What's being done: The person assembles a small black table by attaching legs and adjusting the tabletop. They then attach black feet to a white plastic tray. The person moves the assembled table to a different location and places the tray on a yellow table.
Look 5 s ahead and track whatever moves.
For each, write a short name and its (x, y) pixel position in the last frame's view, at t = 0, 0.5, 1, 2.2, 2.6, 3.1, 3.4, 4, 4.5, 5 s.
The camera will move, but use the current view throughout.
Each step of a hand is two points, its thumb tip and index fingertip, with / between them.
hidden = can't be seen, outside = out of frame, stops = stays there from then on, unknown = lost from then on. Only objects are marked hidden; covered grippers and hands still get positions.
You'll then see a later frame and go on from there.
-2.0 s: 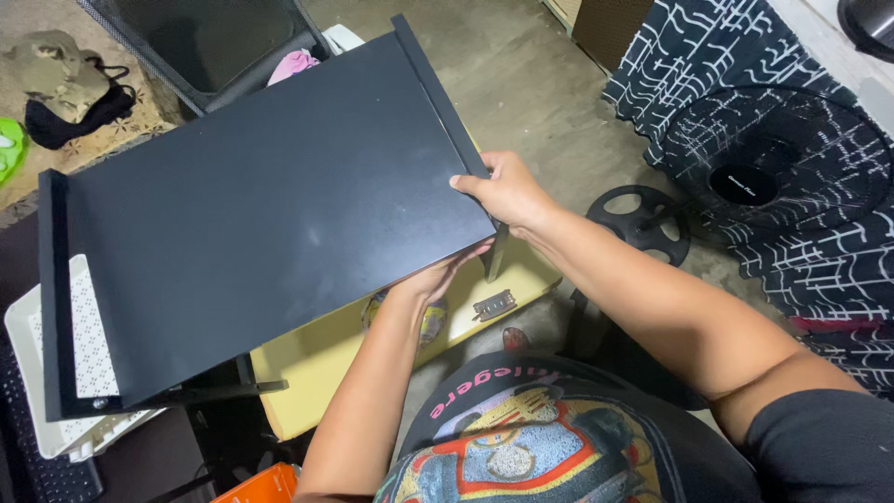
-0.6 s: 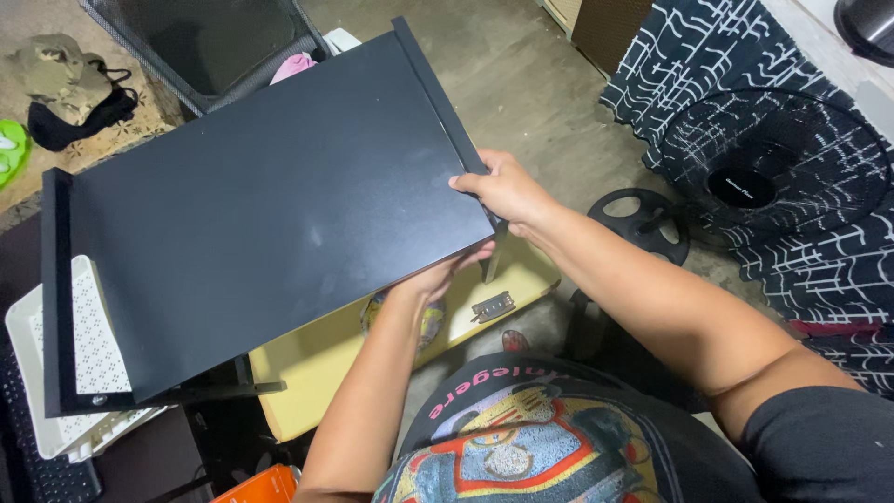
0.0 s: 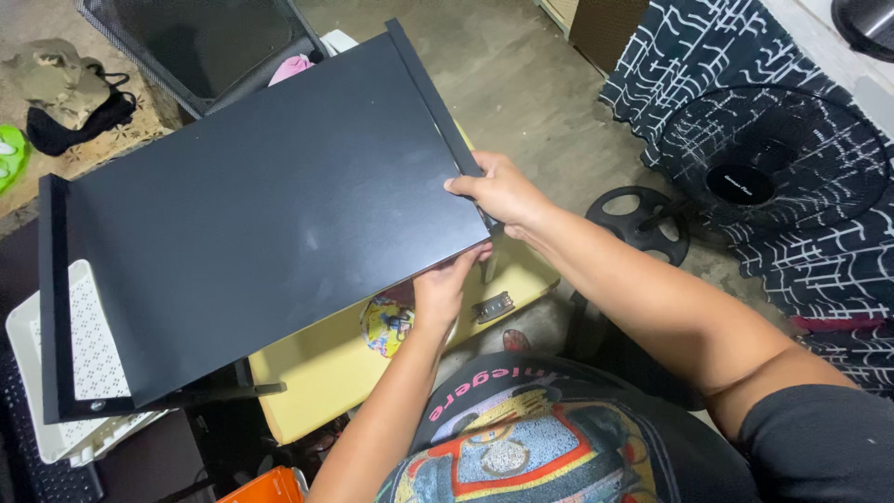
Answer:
left hand: (473, 249)/(472, 234) (477, 249)/(468, 230) (478, 251)/(461, 227) (464, 238)/(475, 235) (448, 215)/(464, 223) (446, 211)/(470, 223) (430, 210)/(468, 225) (422, 208)/(457, 218) (429, 206)/(469, 223) (410, 199)/(454, 210)

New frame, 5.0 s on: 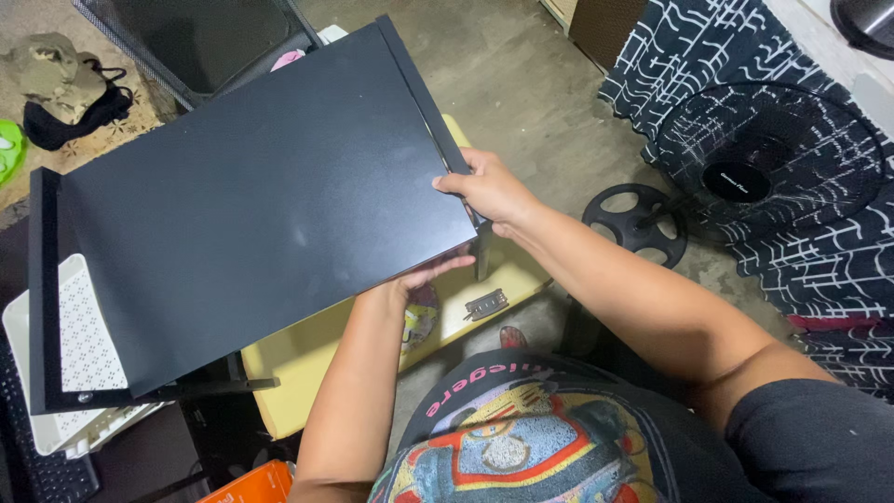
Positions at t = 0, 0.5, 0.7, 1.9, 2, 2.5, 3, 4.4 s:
black tabletop panel: (261, 212) (261, 211) (261, 212) (263, 214) (261, 214) (263, 213) (263, 212) (343, 230)
left hand: (406, 197)/(450, 208) (410, 196)/(452, 210) (414, 201)/(461, 219) (417, 201)/(459, 220) (418, 200)/(458, 220) (414, 199)/(453, 213) (429, 204)/(461, 221) (430, 237)/(442, 221)

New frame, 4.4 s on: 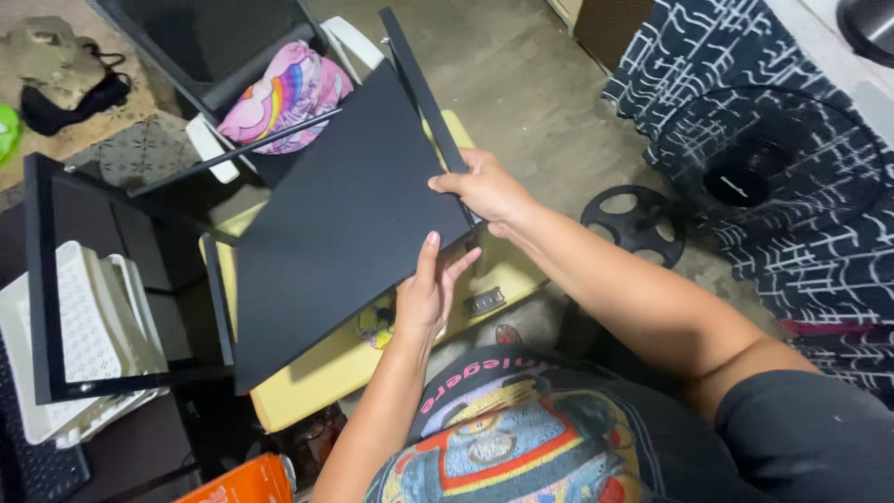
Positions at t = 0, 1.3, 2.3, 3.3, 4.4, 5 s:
black tabletop panel: (346, 224) (375, 227) (371, 239) (301, 207) stops
black metal table leg frame: (432, 115) (440, 108) (444, 118) (442, 119) (463, 135) (464, 131)
left hand: (433, 235)/(446, 219) (432, 234)/(455, 209) (372, 310)/(375, 301) (305, 293)/(311, 284) (314, 293)/(320, 282) (312, 289)/(317, 279)
right hand: (434, 183)/(428, 174) (441, 184)/(452, 181) (445, 174)/(450, 188) (470, 80)/(463, 105) (400, 39)/(396, 35) (396, 35)/(391, 28)

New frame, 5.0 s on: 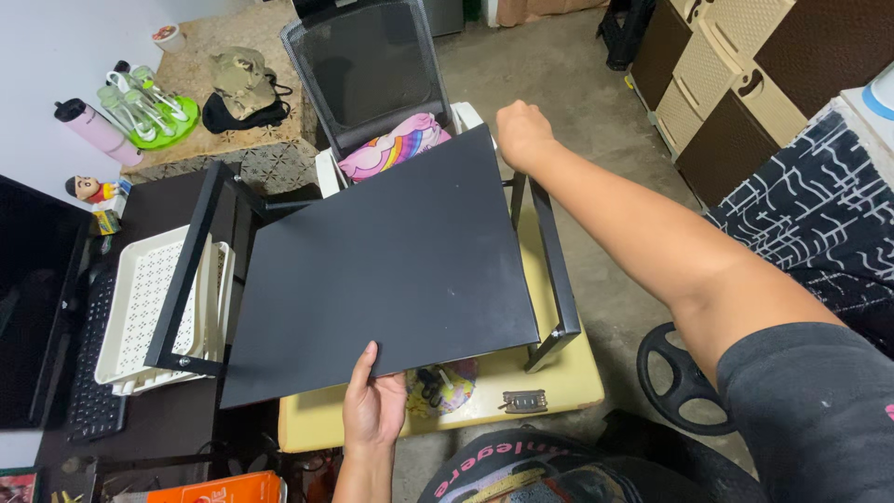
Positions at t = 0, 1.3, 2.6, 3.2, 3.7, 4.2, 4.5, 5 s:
black tabletop panel: (381, 272) (367, 267) (353, 274) stops
black metal table leg frame: (549, 238) (541, 240) (536, 255) (538, 264) (535, 263) (535, 264) (534, 248) (542, 243)
left hand: (367, 348)/(375, 339) (372, 341)/(380, 328) (361, 348)/(364, 333) (359, 348)/(361, 329) (365, 353)/(367, 334) (371, 353)/(371, 335) (371, 353)/(369, 336) (377, 361)/(383, 369)
right hand: (514, 142)/(511, 134) (536, 211)/(520, 235) (561, 337)/(541, 332) (544, 384)/(562, 385) (544, 383)/(559, 382) (552, 387)/(567, 377) (552, 227)/(562, 224) (511, 150)/(516, 161)

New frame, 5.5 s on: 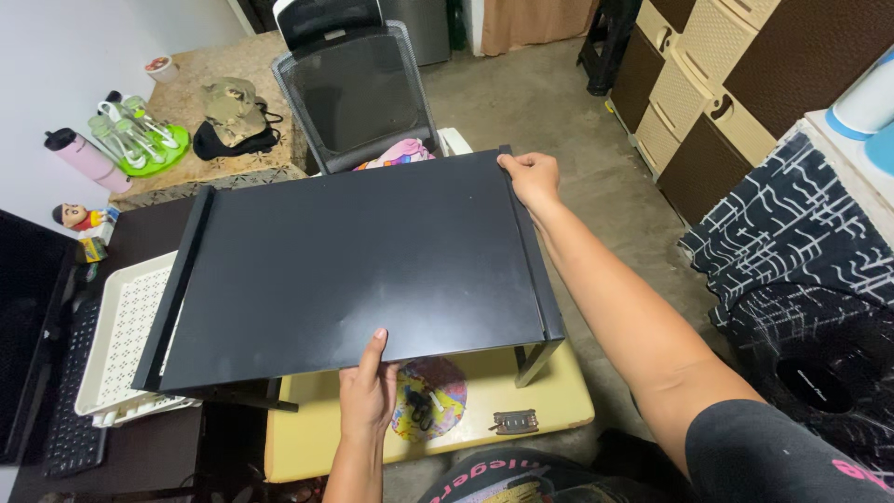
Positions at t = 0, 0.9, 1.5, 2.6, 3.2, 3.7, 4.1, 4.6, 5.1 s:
black metal table leg frame: (534, 245) (526, 246) (526, 232) (528, 227) (527, 231) stops
left hand: (375, 343)/(380, 337) (370, 334)/(367, 316) (368, 325)/(369, 313) (379, 323)/(373, 310) (371, 320)/(367, 311) (381, 331)/(373, 316) (380, 326)/(371, 309) (382, 329)/(374, 316) (379, 324)/(369, 306)
right hand: (502, 158)/(509, 168) (499, 162)/(508, 170) (500, 151)/(511, 162) (505, 162)/(508, 162) (504, 168)/(499, 172) (496, 181)/(509, 173) (496, 178)/(509, 177) (502, 179)/(502, 165) (569, 219)/(562, 219)

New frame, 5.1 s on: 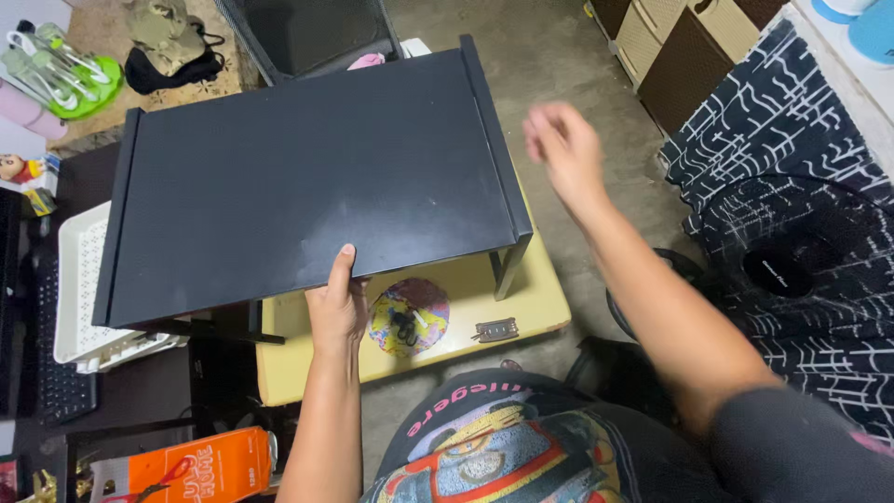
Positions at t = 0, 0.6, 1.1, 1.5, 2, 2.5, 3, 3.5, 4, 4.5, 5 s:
black tabletop panel: (310, 184) (310, 183) (309, 182) (309, 183) (322, 173) (312, 181) (284, 190) (257, 196) (262, 196) (268, 195) (283, 190)
black metal table leg frame: (494, 137) (494, 137) (499, 131) (497, 122) (497, 122) (497, 122) (497, 122) (443, 128) (448, 128) (455, 127) (458, 122)
left hand: (347, 249)/(336, 233) (348, 249)/(338, 235) (351, 249)/(347, 239) (353, 248)/(352, 242) (357, 255)/(358, 238) (385, 253)/(386, 237) (359, 360)/(374, 318) (141, 323)/(120, 302) (156, 324)/(146, 313) (170, 319)/(148, 317) (170, 318)/(151, 316)
right hand: (538, 119)/(531, 122) (499, 258)/(530, 211) (513, 254)/(506, 223) (500, 244)/(545, 160) (321, 303)/(262, 253) (239, 286)/(153, 262) (249, 282)/(158, 268) (237, 278)/(143, 272) (246, 276)/(154, 273) (246, 277)/(156, 274) (259, 278)/(173, 277)

